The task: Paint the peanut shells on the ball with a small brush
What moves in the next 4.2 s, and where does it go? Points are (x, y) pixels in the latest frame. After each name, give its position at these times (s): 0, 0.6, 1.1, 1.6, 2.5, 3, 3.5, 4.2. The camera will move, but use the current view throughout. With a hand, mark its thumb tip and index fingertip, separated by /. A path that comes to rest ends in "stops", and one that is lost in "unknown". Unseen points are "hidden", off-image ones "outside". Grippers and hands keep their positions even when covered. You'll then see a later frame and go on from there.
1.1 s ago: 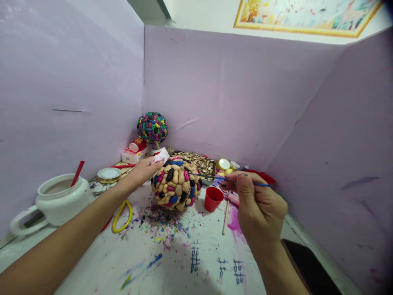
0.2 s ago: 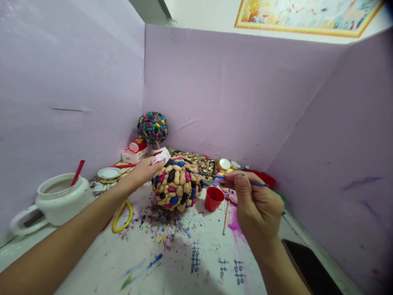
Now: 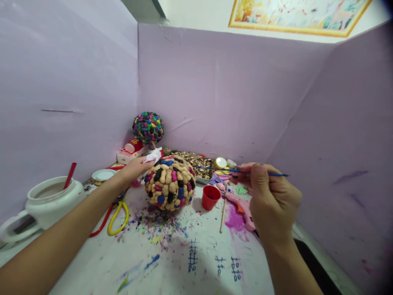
small blue paintbrush: (246, 172) (230, 177) (218, 180) (219, 181) (222, 181) (224, 179) (220, 180) (221, 188)
right hand: (252, 164)/(238, 171) (234, 171)/(220, 179) (224, 174)/(212, 181) (226, 174)/(215, 185) (228, 173)/(219, 183) (228, 173)/(218, 181) (229, 174)/(218, 181) (219, 177)/(221, 190)

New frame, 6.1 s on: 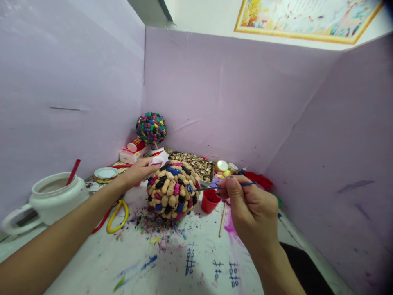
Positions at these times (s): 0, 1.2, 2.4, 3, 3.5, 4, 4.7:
small blue paintbrush: (224, 187) (224, 185) (221, 186) (221, 185) (219, 188) (222, 187) (214, 189)
right hand: (226, 180)/(220, 190) (227, 179)/(218, 184) (225, 182)/(215, 189) (225, 181)/(215, 186) (219, 184)/(212, 189) (224, 182)/(216, 190) (219, 185)/(210, 193)

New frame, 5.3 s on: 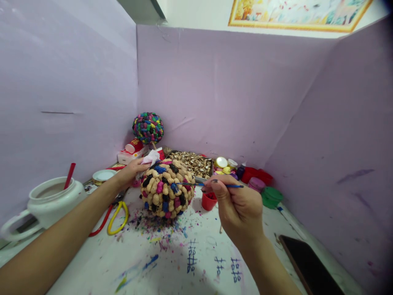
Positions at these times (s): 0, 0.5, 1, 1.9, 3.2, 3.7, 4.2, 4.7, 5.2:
small blue paintbrush: (211, 185) (212, 186) (212, 187) (211, 189) (211, 186) (211, 185) (208, 189) (210, 188) (222, 181)
right hand: (213, 182)/(205, 188) (215, 182)/(207, 190) (216, 183)/(208, 194) (214, 183)/(207, 196) (214, 182)/(206, 190) (214, 181)/(206, 188) (215, 183)/(205, 189) (216, 184)/(208, 190) (221, 170)/(224, 187)

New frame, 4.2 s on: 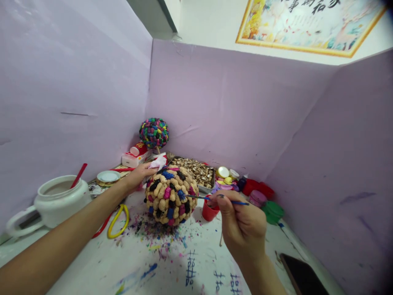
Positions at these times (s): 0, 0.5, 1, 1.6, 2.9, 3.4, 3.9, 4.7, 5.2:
small blue paintbrush: (216, 200) (218, 199) (227, 192) (261, 189) (228, 194) (224, 195) stops
right hand: (223, 195)/(213, 200) (224, 196)/(215, 201) (226, 181)/(227, 198) (271, 178)/(256, 187) (234, 188)/(222, 194) (230, 191)/(221, 198) (228, 190)/(219, 198) (228, 190)/(220, 202) (225, 191)/(216, 200)

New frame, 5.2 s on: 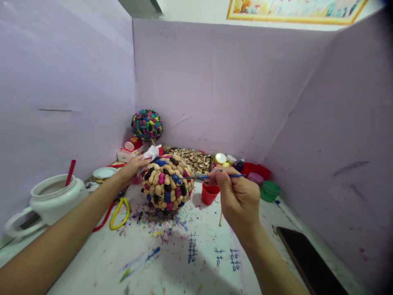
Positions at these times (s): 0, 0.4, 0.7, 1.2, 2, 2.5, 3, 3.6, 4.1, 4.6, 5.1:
small blue paintbrush: (213, 177) (212, 178) (212, 179) (215, 178) (209, 184) (208, 187) (207, 189) (208, 185) (208, 185) (209, 185) (211, 182)
right hand: (216, 172)/(209, 183) (217, 173)/(208, 182) (216, 173)/(207, 183) (219, 173)/(210, 184) (208, 181)/(200, 188) (207, 187)/(197, 189) (209, 187)/(200, 192) (209, 183)/(200, 189) (211, 182)/(203, 188) (211, 181)/(202, 186) (215, 178)/(206, 182)

